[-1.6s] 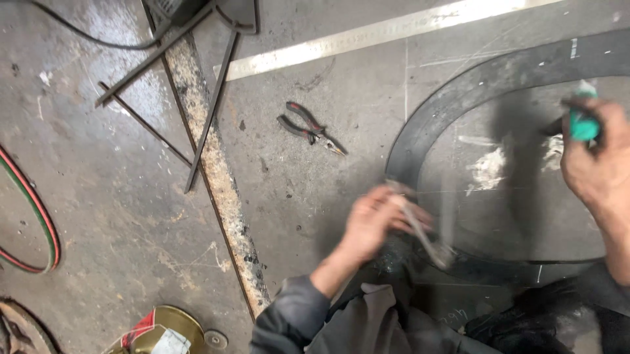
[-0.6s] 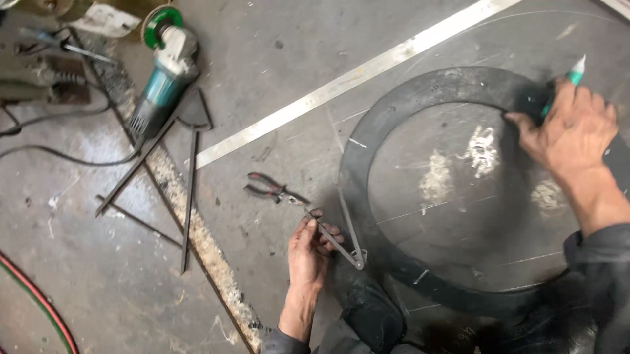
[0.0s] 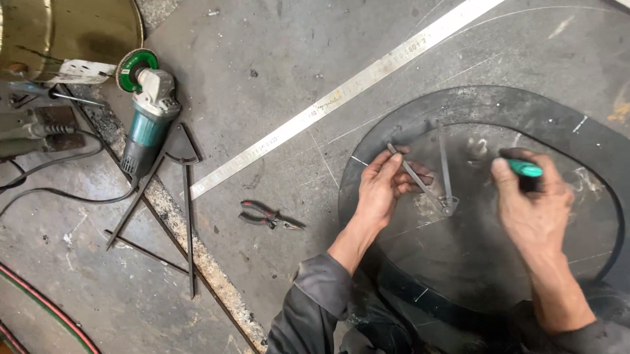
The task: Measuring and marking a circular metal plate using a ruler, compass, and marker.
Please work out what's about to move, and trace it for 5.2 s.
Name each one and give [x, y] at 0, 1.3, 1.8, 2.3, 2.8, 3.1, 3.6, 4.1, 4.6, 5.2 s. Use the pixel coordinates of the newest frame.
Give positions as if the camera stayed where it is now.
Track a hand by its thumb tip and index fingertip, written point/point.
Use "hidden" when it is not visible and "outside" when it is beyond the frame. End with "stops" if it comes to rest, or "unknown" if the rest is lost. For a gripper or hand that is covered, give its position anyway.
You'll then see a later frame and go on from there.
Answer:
small metal divider compass: [433, 185] [444, 182] [446, 184] [455, 182] [458, 181] [456, 182] [453, 187] [452, 187] [453, 188] [441, 213]
green marker pen: [523, 168] [477, 147] [480, 145] [483, 139] [484, 135] [537, 114] [432, 124] [425, 129] [425, 131] [429, 120]
left hand: [394, 156]/[406, 151] [407, 153]/[419, 150] [409, 154]/[423, 153] [410, 155]/[425, 151] [412, 155]/[428, 152] [412, 156]/[426, 153] [415, 159]/[426, 160] [415, 157]/[430, 157] [416, 158]/[431, 157] [409, 189]/[422, 184]
right hand: [488, 166]/[506, 151] [453, 148]/[457, 153] [456, 147]/[461, 154] [459, 143]/[465, 147] [463, 142]/[471, 149] [499, 127]/[508, 134] [426, 138]/[434, 123] [416, 144]/[419, 131] [416, 145]/[418, 133] [418, 144]/[423, 131]

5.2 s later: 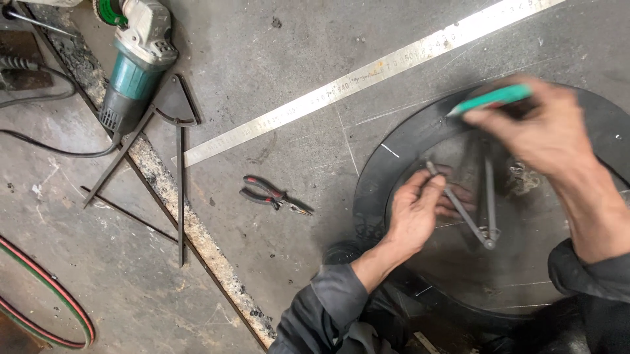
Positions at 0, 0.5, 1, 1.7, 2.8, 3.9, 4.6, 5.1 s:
small metal divider compass: [472, 208] [454, 185] [454, 183] [454, 185] [471, 180] [407, 250] stops
green marker pen: [489, 99] [478, 133] [479, 131] [480, 128] [483, 117] [432, 134] stops
left hand: [442, 176]/[455, 172] [409, 161]/[423, 154] [412, 158]/[426, 152] [412, 155]/[426, 150] [419, 157]/[435, 153] [378, 221]/[393, 215] stops
right hand: [467, 128]/[477, 112] [463, 142]/[473, 141] [461, 140]/[471, 139] [461, 137]/[474, 141] [468, 133]/[487, 127] [412, 143]/[419, 130] stops

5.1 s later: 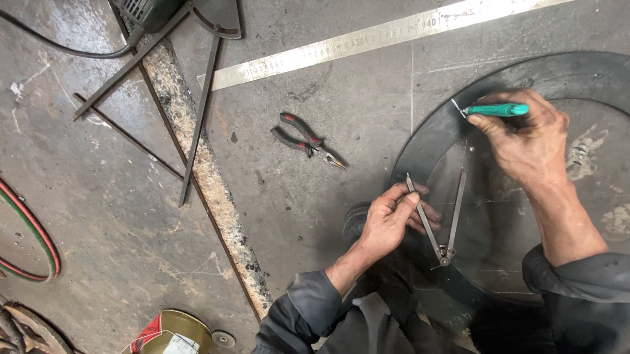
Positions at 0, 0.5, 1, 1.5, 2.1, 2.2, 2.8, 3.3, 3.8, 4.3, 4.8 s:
small metal divider compass: [439, 226] [438, 227] [468, 185] [471, 173] [469, 174] [471, 175] [471, 172] [473, 168] [477, 250] [460, 276] [456, 273]
green marker pen: [496, 110] [498, 105] [556, 152] [585, 159] [585, 159] [585, 159] [585, 159] [585, 159] [561, 162] [510, 147] [451, 145]
left hand: [412, 195]/[426, 190] [412, 194]/[426, 190] [427, 170]/[441, 168] [431, 158]/[444, 153] [432, 158]/[444, 154] [432, 157]/[444, 153] [432, 155]/[447, 152] [436, 155]/[459, 158] [438, 206]/[449, 209] [450, 246]/[453, 251] [452, 246]/[454, 249]
right hand: [471, 116]/[482, 109] [473, 114]/[484, 108] [533, 148]/[568, 142] [487, 158]/[493, 146] [487, 156]/[493, 147] [487, 156]/[493, 146] [487, 151]/[495, 143] [487, 144]/[497, 135] [555, 152]/[582, 147] [507, 153]/[526, 136] [445, 148]/[454, 135]

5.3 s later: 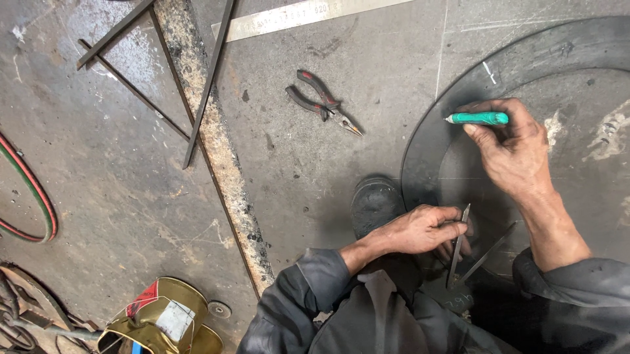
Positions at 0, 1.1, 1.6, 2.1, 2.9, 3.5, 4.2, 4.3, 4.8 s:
small metal divider compass: [467, 257] [406, 220] [445, 219] [542, 121] outside outside outside outside outside
green marker pen: [477, 119] hidden hidden [615, 262] [600, 248] stops
dark oval metal ring plate: [532, 52] [532, 52] [543, 26] [549, 13] outside stops
left hand: [463, 227]/[467, 233] [391, 200]/[405, 199] [415, 190]/[424, 193] [517, 77]/[527, 75] outside outside outside outside outside

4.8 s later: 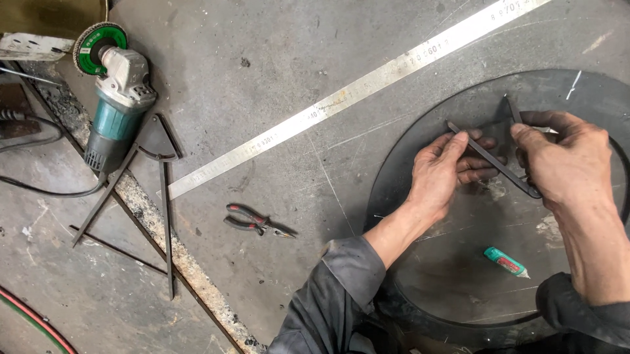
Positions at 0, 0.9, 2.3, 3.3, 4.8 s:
small metal divider compass: [503, 162] [506, 158] [508, 153] [392, 307] [392, 302]
green marker pen: [506, 262] [506, 262] [506, 262] [511, 223] [487, 112]
left hand: [461, 135]/[479, 136] [461, 132]/[481, 133] [456, 130]/[479, 134] [370, 266]/[382, 271] [369, 262]/[380, 270]
right hand: [517, 129]/[524, 121] [520, 128]/[531, 120] [514, 123]/[525, 119] [496, 233]/[516, 219] [491, 112]/[507, 106]

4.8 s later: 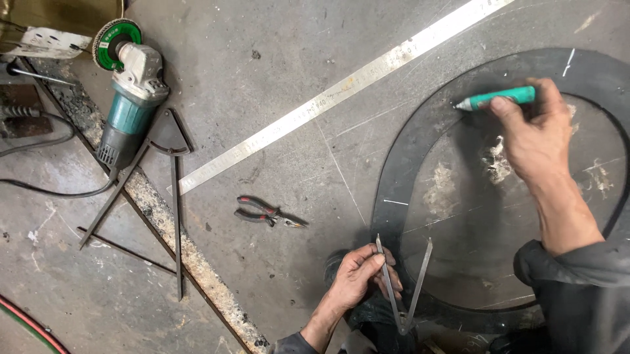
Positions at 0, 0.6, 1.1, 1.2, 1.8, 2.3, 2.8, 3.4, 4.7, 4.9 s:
small metal divider compass: [404, 292] [467, 177] [464, 165] [463, 164] [464, 163] [467, 161] [472, 160] [492, 260] [452, 309] [453, 309]
green marker pen: [497, 98] [501, 206] [501, 206] [501, 206] [501, 206] [501, 206] [501, 206] [501, 206] [435, 137] [436, 138]
left hand: [380, 253]/[391, 261] [425, 165]/[440, 163] [421, 153]/[438, 152] [421, 153]/[438, 152] [420, 152]/[437, 151] [423, 150]/[441, 148] [428, 151]/[446, 152] [447, 218]/[464, 225] [437, 279]/[444, 289] [438, 279]/[444, 290]
right hand: [497, 103]/[511, 98] [480, 164]/[486, 147] [475, 144]/[476, 130] [476, 144]/[478, 131] [474, 142]/[476, 130] [479, 134]/[485, 126] [478, 132]/[478, 123] [537, 192]/[556, 203] [439, 142]/[451, 130] [440, 142]/[451, 129]

